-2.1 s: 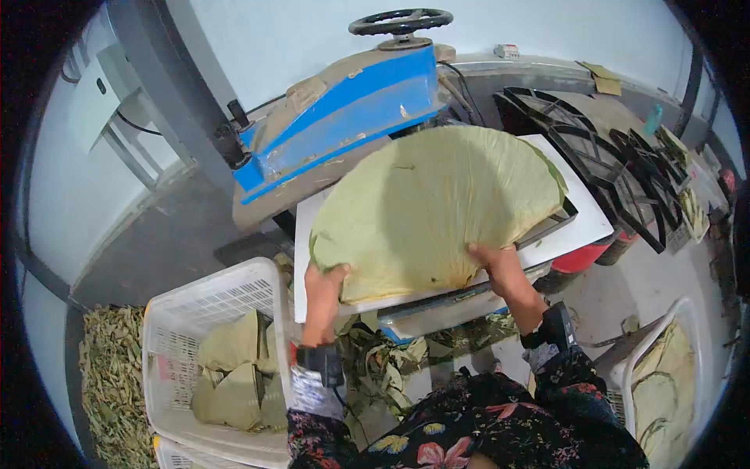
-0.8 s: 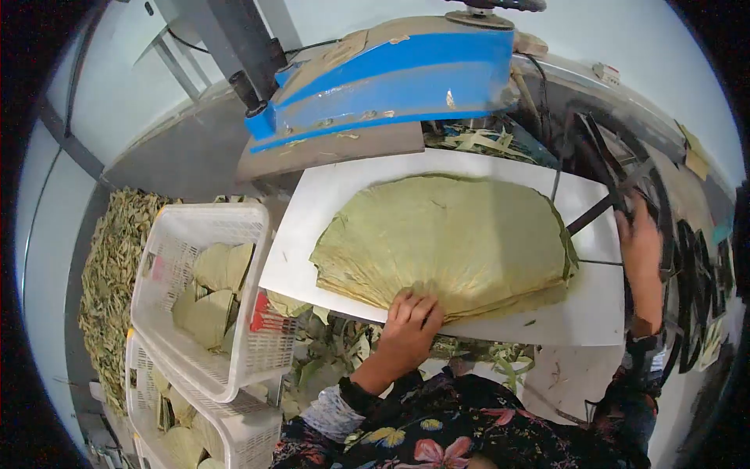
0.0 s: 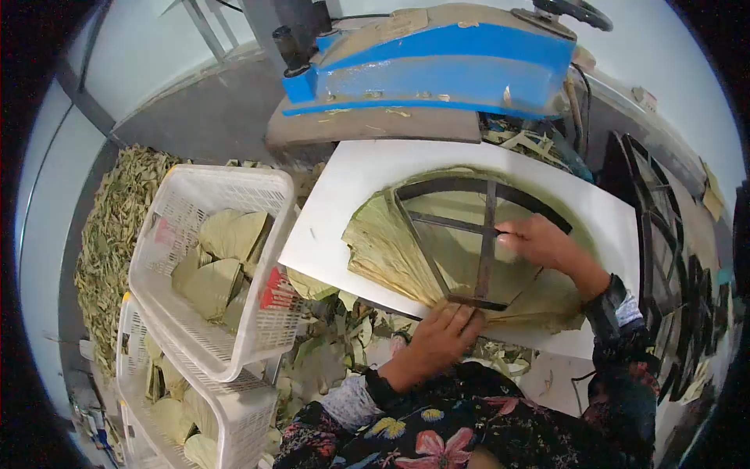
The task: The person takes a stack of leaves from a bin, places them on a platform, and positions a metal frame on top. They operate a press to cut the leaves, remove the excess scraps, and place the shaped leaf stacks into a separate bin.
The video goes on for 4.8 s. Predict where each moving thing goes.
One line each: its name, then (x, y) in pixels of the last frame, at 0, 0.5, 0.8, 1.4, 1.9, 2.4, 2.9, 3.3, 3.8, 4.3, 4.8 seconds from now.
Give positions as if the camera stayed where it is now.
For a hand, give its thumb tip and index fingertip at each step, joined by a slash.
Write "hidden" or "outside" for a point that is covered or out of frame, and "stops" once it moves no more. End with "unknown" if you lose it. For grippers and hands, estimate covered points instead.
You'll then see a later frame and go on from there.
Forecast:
stack of dried lotus leaves: (457, 246) (463, 249) (469, 247) (475, 244) (475, 244) (475, 244) (475, 244) (475, 244) (475, 244) (475, 244) (509, 252)
black fan-shaped metal cutting frame: (480, 234) (484, 237) (486, 235) (483, 232) (487, 228) (527, 234) hidden hidden hidden hidden (520, 225)
blue press swing arm: (428, 70) (428, 70) (428, 70) (430, 85) (434, 83) (436, 125) (488, 157) (487, 165) (484, 173) (460, 156) (427, 110)
left hand: (467, 335)/(480, 314) (470, 335)/(482, 313) (432, 325)/(451, 310) (295, 34)/(291, 34) (299, 40)/(293, 47) (306, 120)/(305, 113) (312, 90)/(337, 84) (345, 123)/(349, 107) (353, 137)/(358, 125) (291, 94)/(298, 89) (383, 171)/(326, 121)
right hand: (502, 242)/(498, 229) (503, 246)/(499, 231) (502, 265)/(502, 232) (472, 317)/(469, 288) (477, 321)/(470, 286) (477, 332)/(481, 296) (645, 260)/(605, 238) (643, 269)/(618, 269) (617, 267)/(590, 259) (561, 276)/(555, 228) (592, 270)/(596, 274)

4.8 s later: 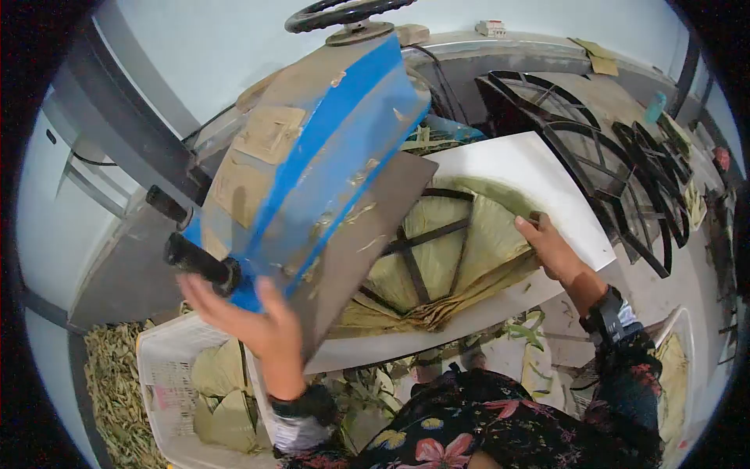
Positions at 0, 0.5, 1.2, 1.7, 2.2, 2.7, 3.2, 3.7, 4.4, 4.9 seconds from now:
stack of dried lotus leaves: (443, 252) (398, 261) (398, 261) (423, 334) (425, 402) (334, 452) (246, 376) hidden hidden hidden
black fan-shaped metal cutting frame: (416, 246) (416, 246) (408, 256) (459, 282) (497, 209) stops
blue press swing arm: (307, 176) (292, 138) stops
bunch of leaf offcuts: (498, 240) (478, 228) hidden hidden hidden hidden hidden hidden hidden hidden
curved green leaf strip: hidden hidden (312, 339) (312, 339) (387, 365) (333, 358) hidden hidden hidden hidden
left hand: (281, 280)/(218, 268) (443, 323)/(430, 275) (411, 412)/(397, 393) (433, 387)/(425, 371) outside/(388, 451) outside (242, 410)/(240, 405) (373, 405)/(371, 391) (603, 431)/(603, 426) (605, 432)/(606, 427)
right hand: (520, 220)/(530, 216) (502, 216)/(490, 206) (407, 267)/(396, 254) (473, 289)/(457, 272) (422, 370)/(407, 352) (340, 377)/(338, 377) (444, 406)/(445, 402) (508, 435)/(512, 424) outside/(632, 465) outside

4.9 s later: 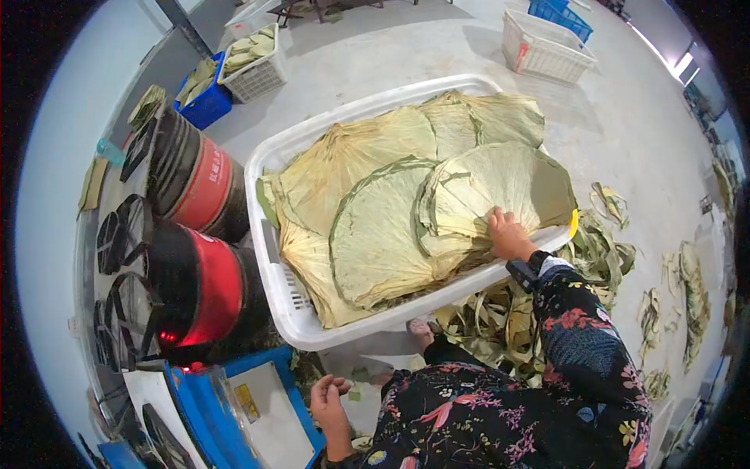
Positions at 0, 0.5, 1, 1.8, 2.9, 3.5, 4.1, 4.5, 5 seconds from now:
stack of dried lotus leaves: (498, 193) (504, 192) (491, 185) (219, 267) hidden hidden outside hidden outside
left hand: (332, 387)/(330, 377) (348, 372)/(348, 363) (355, 364)/(356, 355) (305, 359)/(297, 307) outside outside outside outside outside
right hand: (496, 251)/(496, 220) (536, 214)/(537, 219) (515, 202)/(508, 208) (356, 262)/(333, 239) outside outside outside outside outside

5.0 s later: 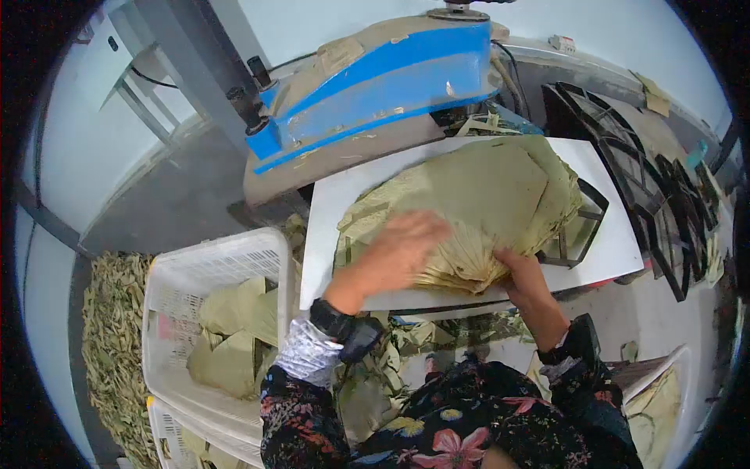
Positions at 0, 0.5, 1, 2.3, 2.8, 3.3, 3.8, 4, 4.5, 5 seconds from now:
black fan-shaped metal cutting frame: (577, 225) (577, 225) (577, 225) (593, 198) (541, 153) (464, 198) stops
stack of dried lotus leaves: (463, 213) (458, 215) (463, 219) (467, 210) (455, 214) (446, 225) (452, 226) (451, 226) (454, 220) (454, 220)
left hand: (423, 258)/(445, 228) (440, 277)/(454, 264) (434, 285)/(442, 276) (491, 280)/(487, 260) (487, 285)/(487, 266) (488, 291)/(491, 268) (487, 293)/(490, 267) (474, 294)/(480, 272) (240, 90)/(240, 94) (247, 98)/(253, 109)
right hand: (498, 252)/(496, 237) (497, 253)/(497, 236) (498, 257)/(495, 247) (586, 210)/(585, 200) (574, 170)/(566, 152) (484, 205)/(481, 195) stops

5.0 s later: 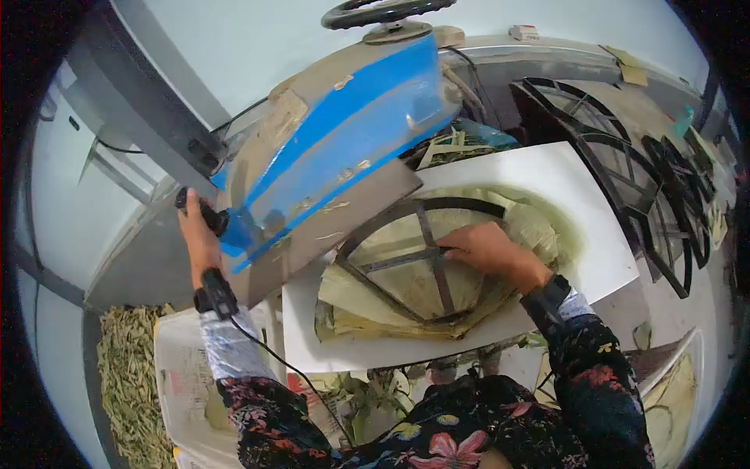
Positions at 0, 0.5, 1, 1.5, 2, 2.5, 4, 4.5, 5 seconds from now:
black fan-shaped metal cutting frame: (424, 254) (522, 221) hidden hidden hidden hidden (427, 259) (419, 336) (493, 236)
blue press swing arm: (328, 143) (355, 185) (387, 201) (403, 206) (408, 211) (362, 188) (326, 119) stops
stack of dried lotus leaves: (422, 270) (422, 270) (422, 270) (422, 270) (422, 270) (422, 270) (422, 270) (420, 335) (245, 410)
left hand: (189, 192)/(199, 197) (175, 257)/(181, 241) (206, 245)/(215, 235) (247, 265)/(254, 252) (260, 270)/(263, 261) (187, 245)/(174, 232) (428, 461)/(418, 450) (423, 390)/(419, 371) (251, 445)/(249, 438)
right hand: (450, 257)/(441, 243) (431, 285)/(418, 239) (472, 262)/(453, 289) (524, 268)/(496, 286) (518, 272)/(485, 288) (443, 306)/(454, 236) (422, 267)/(408, 250) (440, 338)/(428, 322) (499, 222)/(494, 197)

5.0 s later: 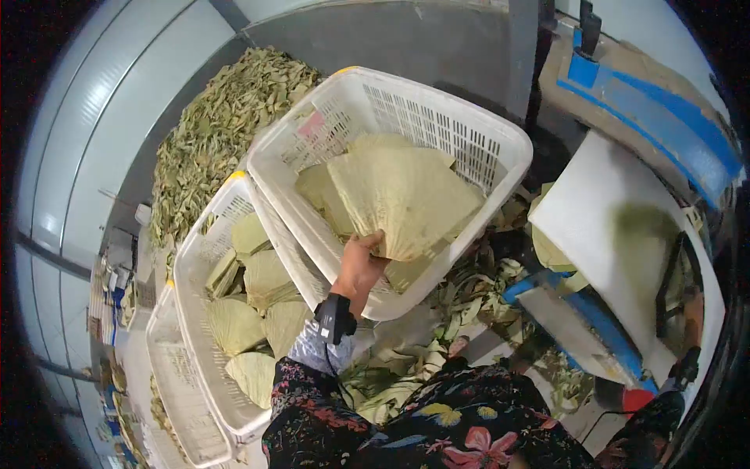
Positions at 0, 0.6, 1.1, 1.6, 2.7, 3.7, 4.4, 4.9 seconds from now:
stack of dried lotus leaves: (401, 199) (432, 178) stops
stack of dried lotus leaves: hidden hidden outside outside hidden hidden (698, 344) (699, 322)
left hand: (379, 234)/(379, 226) (514, 305)/(521, 273) outside outside outside (622, 430)/(633, 409) (638, 378)/(659, 367) (631, 351)/(651, 336)
right hand: (688, 296)/(697, 280) (600, 366)/(610, 353) outside outside unknown

